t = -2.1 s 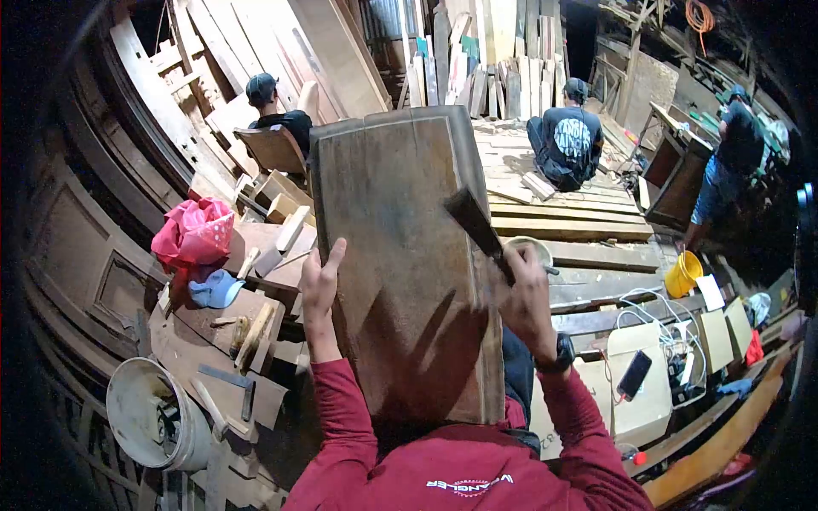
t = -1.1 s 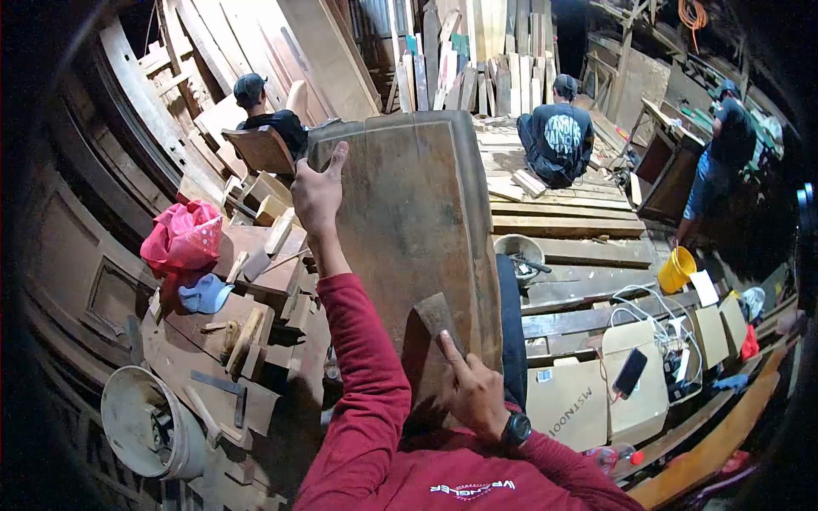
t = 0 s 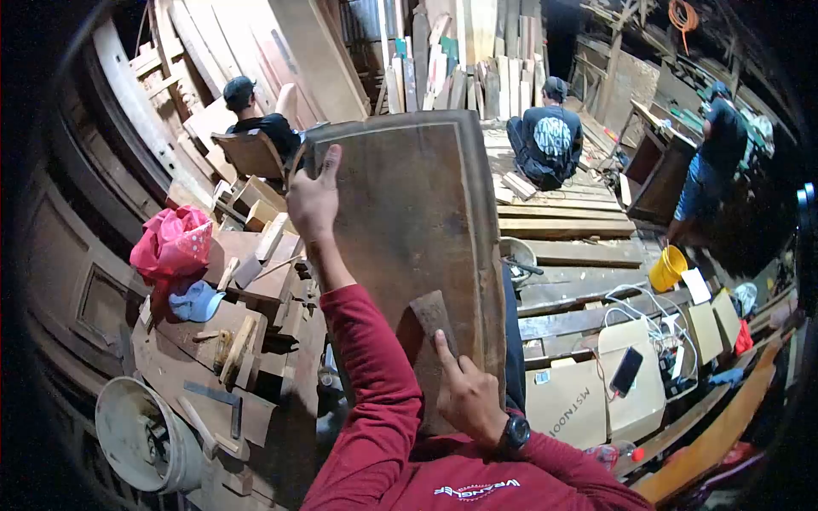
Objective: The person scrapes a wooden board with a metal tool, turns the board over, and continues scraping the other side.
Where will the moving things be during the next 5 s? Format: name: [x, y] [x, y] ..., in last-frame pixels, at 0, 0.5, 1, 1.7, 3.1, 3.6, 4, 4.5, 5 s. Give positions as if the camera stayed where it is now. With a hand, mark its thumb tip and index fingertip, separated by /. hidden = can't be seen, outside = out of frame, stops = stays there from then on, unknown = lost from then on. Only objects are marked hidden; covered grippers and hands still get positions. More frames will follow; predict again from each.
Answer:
dark wooden board: [408, 264] [409, 266] [408, 267] [400, 273] [390, 274] [406, 265] stops
metal scraper with dark handle: [440, 336] [442, 282] [444, 301] [453, 292] [489, 260] [466, 327] [452, 330] [443, 306] [442, 306]
left hand: [336, 145]/[313, 173] [334, 150]/[315, 177] [334, 149]/[306, 178] [323, 151]/[304, 179] [295, 208]/[298, 208] [321, 153]/[289, 176] [338, 157]/[307, 175] [329, 156]/[306, 184] [328, 161]/[304, 185]
right hand: [449, 372]/[442, 326] [450, 336]/[447, 284] [453, 352]/[447, 305] [470, 326]/[461, 289] [494, 288]/[499, 256] [475, 358]/[469, 326] [460, 358]/[455, 319] [457, 351]/[447, 309] [453, 347]/[445, 309]

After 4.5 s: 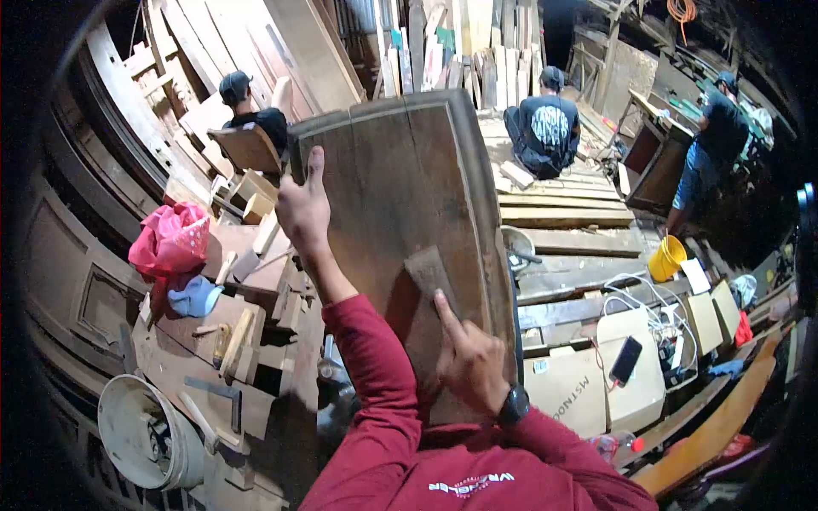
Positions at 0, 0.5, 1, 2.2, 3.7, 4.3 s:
metal scraper with dark handle: [437, 294] [436, 293] [436, 312] [429, 290] [432, 319] [430, 282]
right hand: [453, 339]/[442, 296] [449, 335]/[439, 296] [453, 346]/[439, 307] [443, 329]/[431, 290] [447, 350]/[434, 311] [440, 333]/[433, 289]

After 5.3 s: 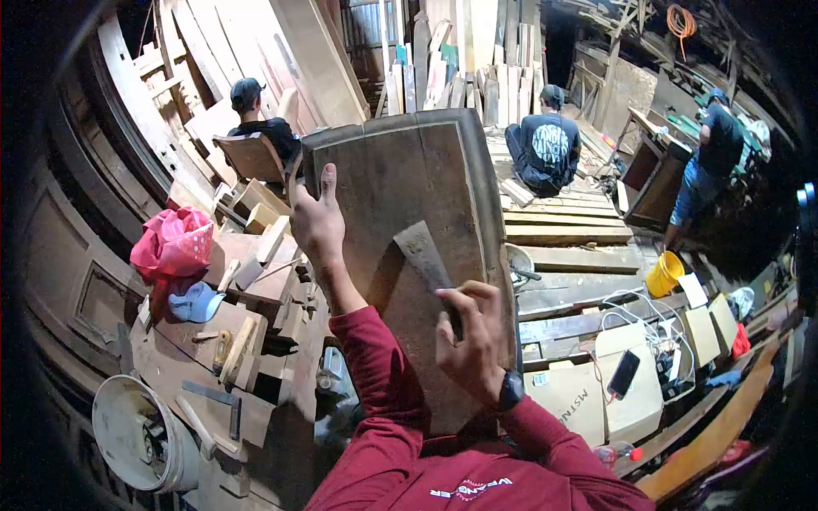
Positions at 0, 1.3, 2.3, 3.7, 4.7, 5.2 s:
metal scraper with dark handle: [432, 275] [410, 274] [415, 268] [404, 260] [408, 264] [415, 270]
right hand: [451, 320]/[445, 290] [395, 316]/[394, 297] [411, 304]/[402, 288] [399, 300]/[394, 279] [404, 295]/[397, 280] [408, 302]/[405, 286]

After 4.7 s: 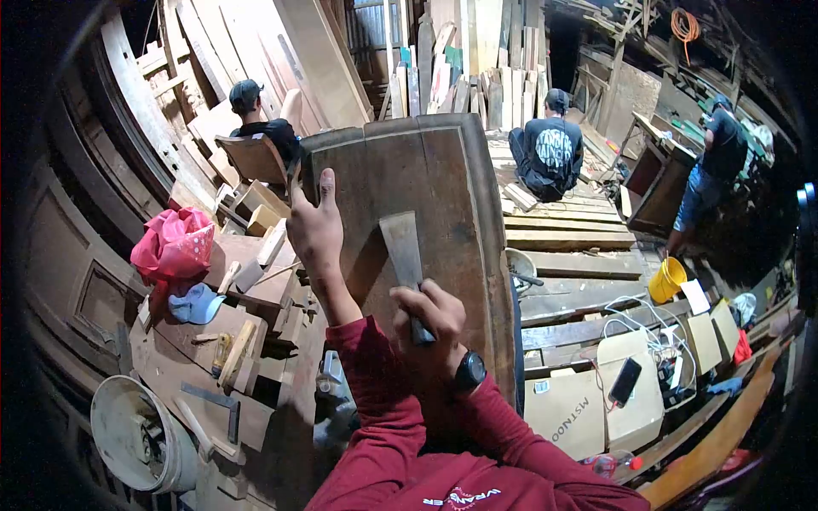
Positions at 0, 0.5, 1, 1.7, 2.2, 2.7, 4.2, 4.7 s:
metal scraper with dark handle: [409, 273] [415, 279] [405, 260] [415, 271] [405, 263] [414, 284] [404, 287] [399, 247]
right hand: [404, 304]/[397, 289] [408, 312]/[405, 296] [399, 299]/[393, 279] [408, 301]/[402, 279] [400, 301]/[395, 276] [404, 315]/[403, 290] [410, 327]/[398, 304] [402, 279]/[397, 270]

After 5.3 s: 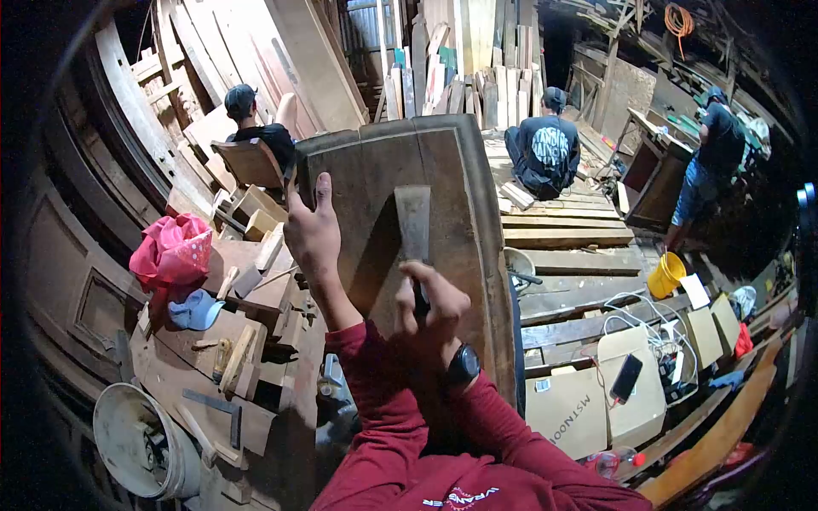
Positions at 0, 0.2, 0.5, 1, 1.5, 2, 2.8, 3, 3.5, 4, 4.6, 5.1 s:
metal scraper with dark handle: [415, 249] [419, 264] [416, 264] [405, 252] [383, 237] [392, 244] [397, 241] [400, 241] [385, 244] [392, 261] [395, 252] [401, 259]
right hand: [416, 283]/[407, 267] [423, 293]/[412, 278] [421, 298]/[411, 284] [412, 278]/[399, 263] [381, 305]/[375, 255] [386, 323]/[379, 275] [397, 305]/[393, 271] [403, 300]/[400, 274] [370, 318]/[380, 285] [375, 331]/[376, 286] [399, 308]/[385, 275] [408, 300]/[393, 282]

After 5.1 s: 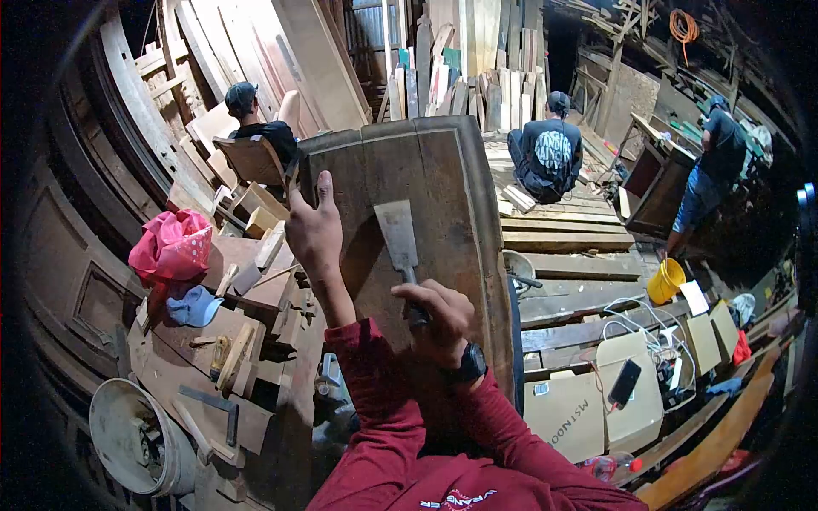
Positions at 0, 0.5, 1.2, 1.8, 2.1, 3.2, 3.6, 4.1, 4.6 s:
metal scraper with dark handle: [404, 261] [391, 265] [398, 272] [407, 252] [418, 257] [396, 242] [406, 258] [402, 237] [412, 264]
right hand: [409, 302]/[395, 283] [401, 320]/[384, 290] [399, 316]/[387, 290] [409, 298]/[397, 269] [417, 298]/[408, 270] [402, 301]/[391, 274] [412, 300]/[397, 274] [410, 293]/[396, 269] [419, 316]/[402, 282]

